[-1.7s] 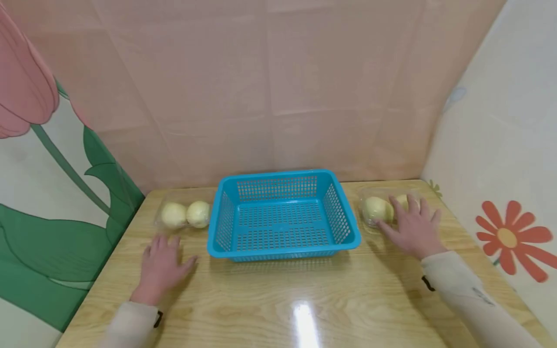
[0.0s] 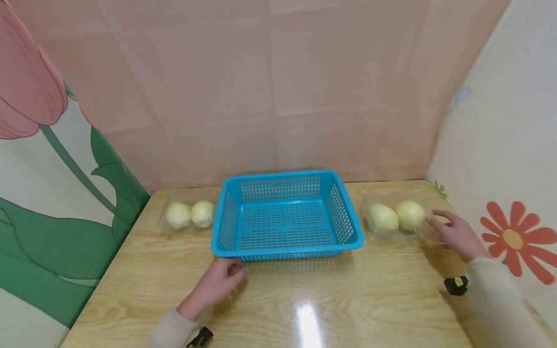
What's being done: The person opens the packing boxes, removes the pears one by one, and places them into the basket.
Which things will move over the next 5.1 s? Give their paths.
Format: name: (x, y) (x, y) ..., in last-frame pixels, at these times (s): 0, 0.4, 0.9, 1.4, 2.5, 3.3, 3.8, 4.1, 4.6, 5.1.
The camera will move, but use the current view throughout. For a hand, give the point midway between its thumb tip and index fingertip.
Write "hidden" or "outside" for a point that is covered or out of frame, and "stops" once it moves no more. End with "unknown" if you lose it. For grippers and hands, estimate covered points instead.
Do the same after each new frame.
clear plastic clamshell box: (397, 217) (400, 228) (404, 243) (400, 267) (339, 289) (313, 290) (305, 289) (304, 288) (300, 281) (300, 282)
round pale yellow pear: (411, 216) (414, 225) (417, 238) (412, 258) (352, 277) (327, 279) (320, 279) (319, 279) (315, 274) (315, 271)
oval pale yellow pear: (382, 218) (384, 228) (388, 246) (385, 272) (321, 290) (294, 287) (286, 287) (285, 287) (282, 279) (282, 279)
left hand: (256, 270) (264, 267) (266, 265) (267, 265) (270, 263) (271, 262) (271, 266) (271, 275) (271, 271) (272, 281)
right hand: (441, 215) (445, 225) (444, 235) (446, 259) (385, 287) (358, 292) (350, 292) (350, 293) (345, 286) (343, 277)

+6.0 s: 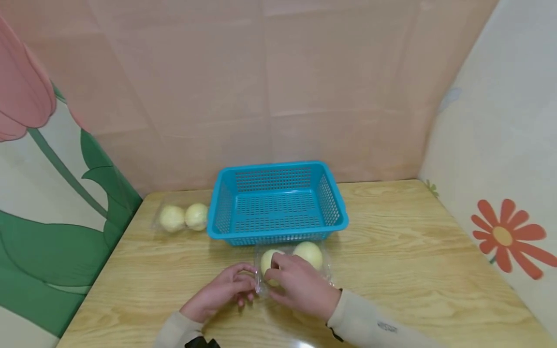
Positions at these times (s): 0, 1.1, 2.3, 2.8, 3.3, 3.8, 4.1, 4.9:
left hand: (268, 280) (268, 284) (269, 288) (270, 291) (270, 292) (270, 282) stops
right hand: (278, 288) (268, 288) (275, 268) (288, 264) (314, 272) stops

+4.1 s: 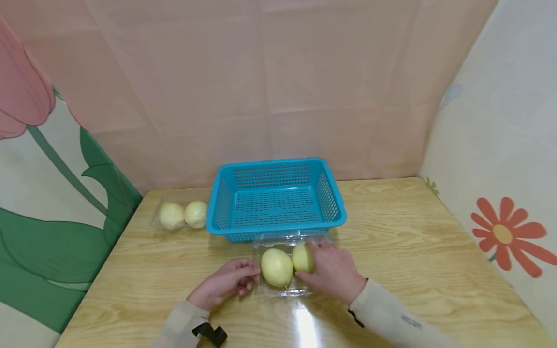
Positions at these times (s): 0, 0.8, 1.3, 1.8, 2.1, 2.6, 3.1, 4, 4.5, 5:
round pale yellow pear: (305, 258) (305, 262) (308, 264) (317, 267) (326, 266) (338, 260) (342, 245) (334, 211) (324, 193) (309, 179)
right hand: (313, 262) (314, 266) (316, 264) (325, 267) (333, 266) (347, 259) (351, 245) (345, 209) (334, 190) (318, 176)

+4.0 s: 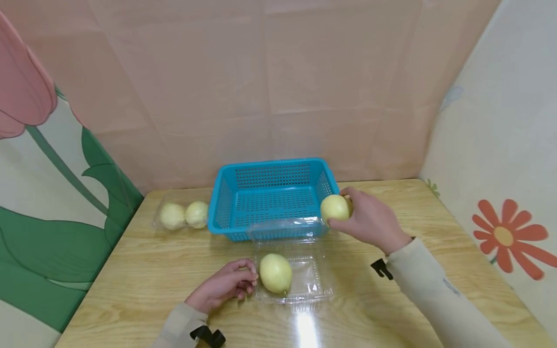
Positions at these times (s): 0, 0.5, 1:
round pale yellow pear: (335, 211) (325, 193) (310, 179)
right hand: (346, 210) (335, 190) (320, 176)

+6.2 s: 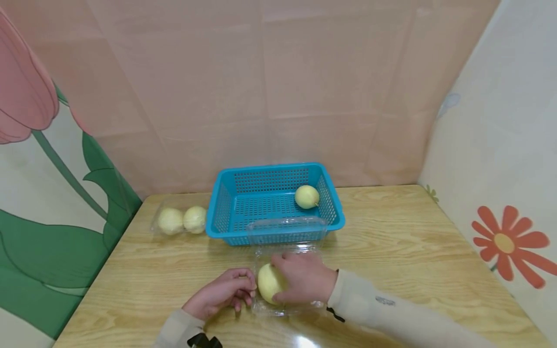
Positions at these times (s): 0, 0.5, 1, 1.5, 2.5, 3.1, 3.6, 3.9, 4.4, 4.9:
oval pale yellow pear: (272, 283) (272, 283) (270, 282) (273, 282) (295, 271) (308, 270) (323, 267) (332, 259) (340, 242) (338, 218)
right hand: (284, 284) (282, 288) (283, 291) (285, 290) (305, 272) (319, 272) (332, 268) (341, 260) (350, 244) (347, 219)

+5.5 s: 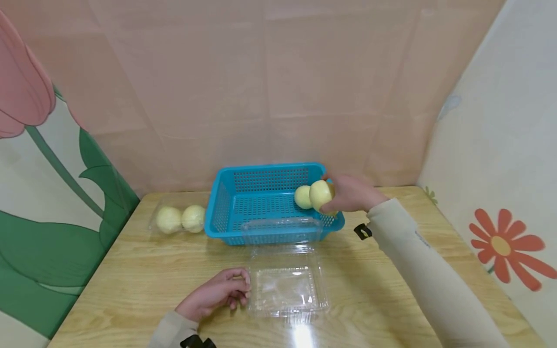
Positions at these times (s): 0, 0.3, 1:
oval pale yellow pear: (323, 196) (314, 198) (309, 212)
right hand: (331, 195) (321, 197) (317, 206)

